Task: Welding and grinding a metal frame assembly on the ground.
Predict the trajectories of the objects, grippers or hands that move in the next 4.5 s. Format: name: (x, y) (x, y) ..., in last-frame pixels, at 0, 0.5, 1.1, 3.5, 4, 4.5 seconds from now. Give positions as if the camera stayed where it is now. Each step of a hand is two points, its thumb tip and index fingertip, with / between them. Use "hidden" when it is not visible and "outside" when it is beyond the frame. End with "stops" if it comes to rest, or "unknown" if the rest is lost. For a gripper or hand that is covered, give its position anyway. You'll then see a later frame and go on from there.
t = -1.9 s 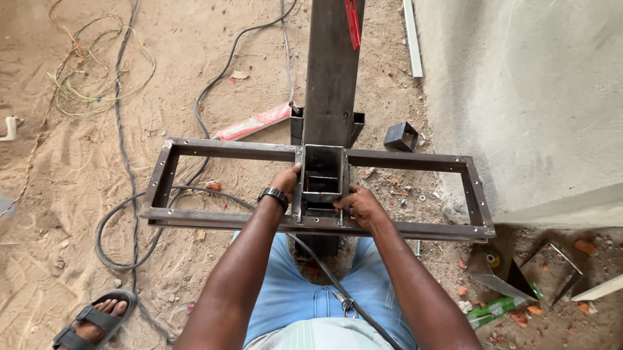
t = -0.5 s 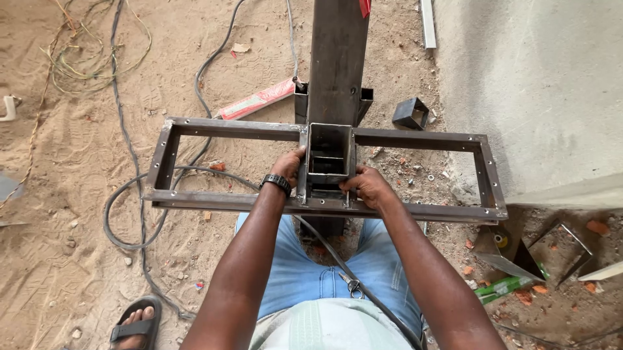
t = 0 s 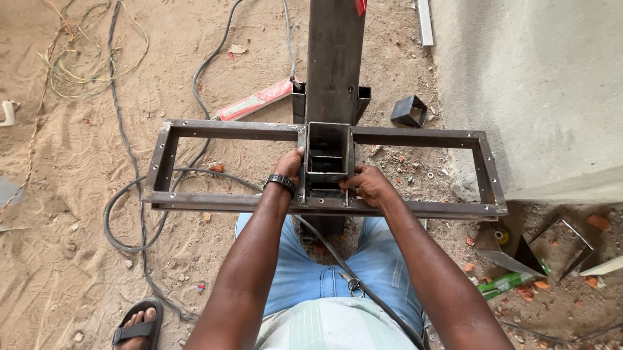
rectangular steel frame with square tube bracket: (327, 166) (327, 164) (326, 164) (335, 163) (339, 161) (339, 153)
left hand: (304, 146)/(312, 151) (303, 150)/(310, 157) (303, 152)/(311, 158) (312, 159)/(315, 162) (317, 151)/(319, 153) (297, 133)/(307, 143)

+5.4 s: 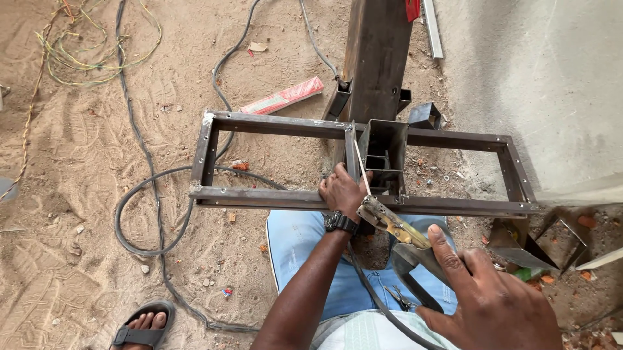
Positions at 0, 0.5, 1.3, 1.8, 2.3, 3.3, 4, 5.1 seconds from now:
welding electrode holder with rod and cable: (419, 251) (416, 247) (413, 247) (545, 249) (420, 258) (412, 251) (455, 249) (550, 299)
left hand: (370, 174)/(341, 166) (369, 173)/(339, 165) (362, 172)/(337, 165) (377, 167)/(337, 163) (371, 167)/(336, 164) (372, 165)/(329, 163) (372, 167)/(334, 161) (351, 161)/(318, 157)
right hand: (424, 312)/(441, 235) (422, 309)/(438, 231) (426, 303)/(431, 223) (500, 300)/(560, 241) (430, 310)/(446, 236) (423, 304)/(420, 226) (447, 304)/(478, 229) (540, 333)/(545, 286)

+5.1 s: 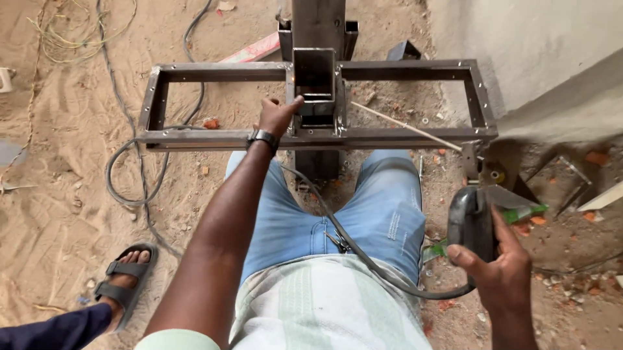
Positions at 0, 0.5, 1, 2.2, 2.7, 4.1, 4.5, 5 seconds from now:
welding electrode holder with rod and cable: (472, 214) (453, 207) (440, 200) (454, 191) (473, 206) (438, 190) (438, 189) (451, 186)
left hand: (301, 100)/(274, 100) (296, 93)/(284, 99) (293, 96)/(289, 106) (296, 96)/(287, 102) (295, 95)/(280, 100) (294, 91)/(289, 99) (298, 91)/(293, 100) (297, 95)/(269, 99)
right hand: (452, 246)/(475, 204) (426, 250)/(459, 199) (414, 248)/(460, 192) (433, 235)/(457, 180) (444, 244)/(465, 195) (414, 241)/(461, 181) (415, 240)/(460, 181) (421, 236)/(469, 182)

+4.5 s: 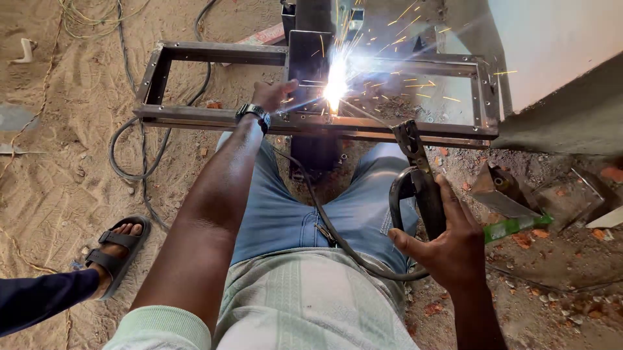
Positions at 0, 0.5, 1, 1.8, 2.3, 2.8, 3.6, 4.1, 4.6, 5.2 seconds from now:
rectangular steel frame with square tube bracket: (317, 87) (315, 90) (314, 92) (309, 96) (307, 104) (306, 121) (312, 108) (307, 19) outside outside
welding electrode holder with rod and cable: (421, 183) (435, 181) (419, 187) (499, 291) (420, 271) hidden hidden hidden hidden hidden
left hand: (295, 82)/(291, 91) (294, 85)/(268, 89) (294, 87)/(272, 91) (295, 90)/(277, 96) (209, 50)/(220, 65) (214, 56)/(227, 59) (218, 46)/(218, 46) outside outside outside/(195, 7)
right hand: (392, 234)/(444, 176) (399, 230)/(454, 178) (390, 237)/(446, 181) (497, 284)/(493, 279) (461, 284)/(457, 294) (437, 73)/(430, 84) (463, 55)/(469, 68) outside outside/(513, 7) (489, 22)/(480, 35)

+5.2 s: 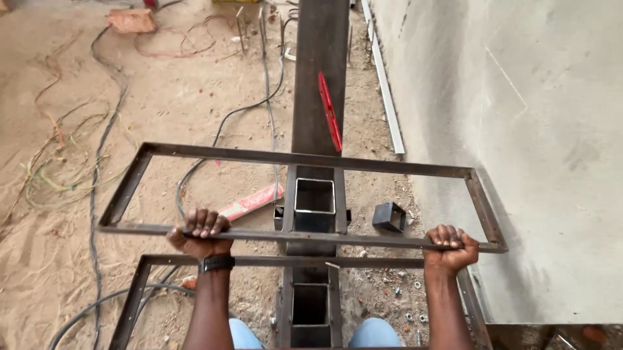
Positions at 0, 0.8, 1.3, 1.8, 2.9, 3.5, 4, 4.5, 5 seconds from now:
left hand: (171, 228)/(190, 231) (168, 218)/(190, 216) (172, 218)/(190, 220) (167, 213)/(162, 221) (197, 211)/(190, 230) (222, 226)/(212, 202) (230, 231)/(209, 224) (221, 220)/(210, 221) (247, 240)/(216, 232)
right hand: (465, 234)/(460, 244) (465, 212)/(464, 222) (457, 220)/(452, 221) (456, 218)/(453, 216) (451, 225)/(450, 221) (451, 228)/(450, 223) (452, 217)/(452, 215) (454, 221)/(454, 219) (452, 223)/(452, 220)

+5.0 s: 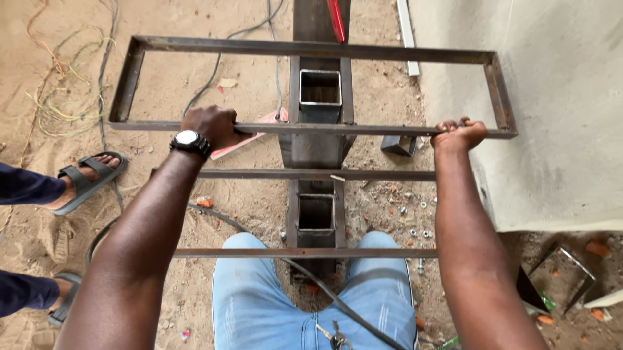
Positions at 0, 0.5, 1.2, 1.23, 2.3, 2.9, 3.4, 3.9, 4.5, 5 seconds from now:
red spirit level: (336, 18) (336, 18) outside outside (354, 76) (356, 80) stops
left hand: (259, 137)/(229, 132) (251, 131)/(238, 135) (250, 126)/(243, 136) (250, 125)/(243, 135) (249, 122)/(243, 127) (246, 125)/(239, 131) stops
right hand: (467, 122)/(467, 120) (481, 117)/(467, 123) (336, 24)/(347, 9) (335, 24)/(346, 9) (359, 103)/(366, 74) (397, 122)/(426, 90) (390, 144)/(398, 123) (342, 116)/(369, 99) (355, 112)/(368, 108) (355, 112)/(376, 88)

